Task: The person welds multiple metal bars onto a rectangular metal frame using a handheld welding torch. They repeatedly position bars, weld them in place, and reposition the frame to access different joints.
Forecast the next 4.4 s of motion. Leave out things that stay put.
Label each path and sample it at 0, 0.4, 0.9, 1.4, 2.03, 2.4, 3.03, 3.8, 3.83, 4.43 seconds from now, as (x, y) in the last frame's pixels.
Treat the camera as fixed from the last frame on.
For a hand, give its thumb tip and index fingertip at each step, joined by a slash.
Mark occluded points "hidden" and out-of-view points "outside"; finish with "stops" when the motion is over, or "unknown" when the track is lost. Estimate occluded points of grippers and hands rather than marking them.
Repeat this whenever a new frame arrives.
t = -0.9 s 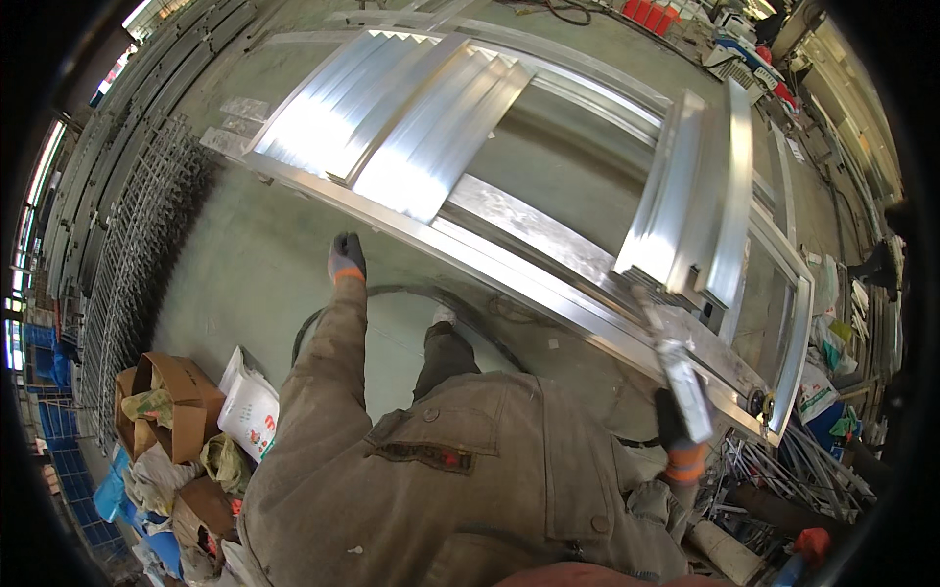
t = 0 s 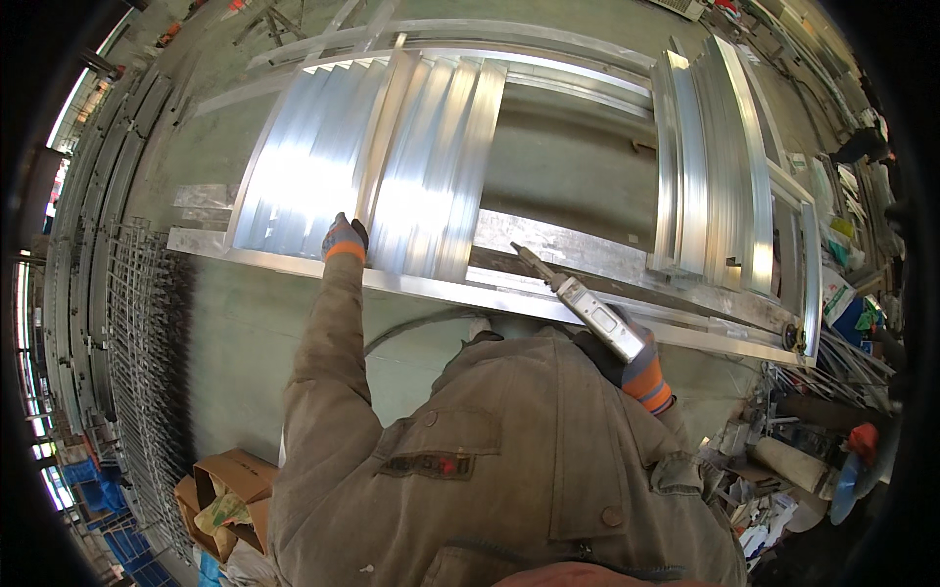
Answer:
silver handheld welding torch: (590, 311) (616, 304) (620, 305) (618, 305) (616, 302) (611, 303) (599, 295) (595, 241) (594, 241) (539, 247)
flat aluminum slat bar: (382, 135) (435, 143) (498, 171) (503, 171) (504, 170) (510, 173) (507, 196) (498, 197) stops
left hand: (356, 219)/(341, 219) (416, 225)/(408, 232) (475, 248)/(461, 250) (478, 245)/(467, 249) (481, 244)/(470, 249) (494, 249)/(480, 246) (494, 250)/(476, 253) (478, 257)/(462, 256) (478, 257)/(463, 256) (486, 253)/(465, 254)
right hand: (580, 342)/(589, 313) (602, 332)/(612, 305) (608, 335)/(618, 309) (604, 332)/(615, 307) (602, 330)/(614, 301) (601, 329)/(609, 303) (595, 316)/(596, 293) (601, 262)/(594, 245) (602, 259)/(596, 243) (553, 263)/(544, 254)

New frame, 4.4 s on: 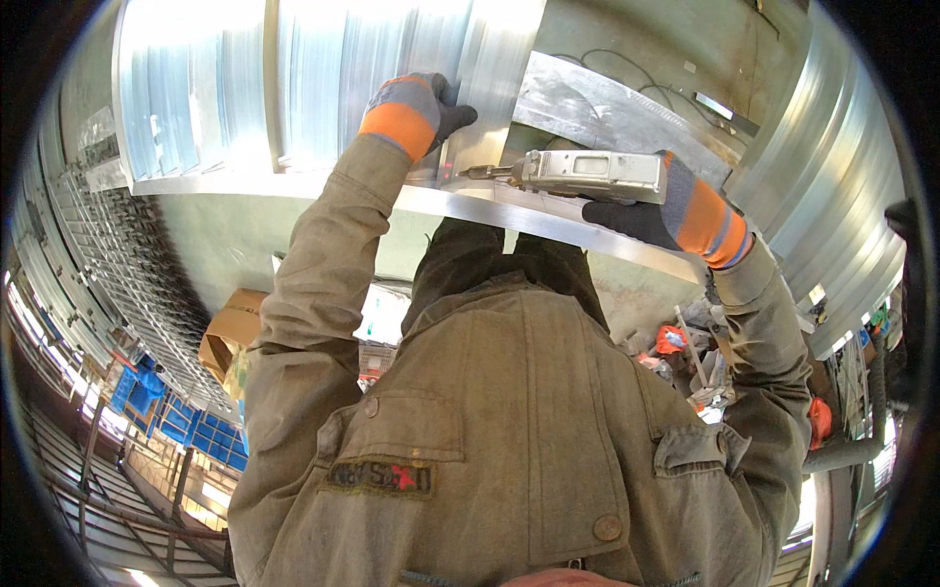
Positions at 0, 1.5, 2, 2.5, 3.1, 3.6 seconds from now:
flat aluminum slat bar: (496, 37) (493, 49) (495, 51) (498, 50) (494, 55) (502, 18)
left hand: (475, 114)/(440, 106) (470, 113)/(440, 109) (461, 116)/(439, 115) (464, 118)/(441, 114) (449, 99)/(427, 101) (281, 184)/(316, 177)
right hand: (593, 222)/(581, 188) (582, 219)/(566, 195) (590, 217)/(573, 188) (608, 222)/(591, 191) (618, 225)/(600, 194) (586, 218)/(566, 177)

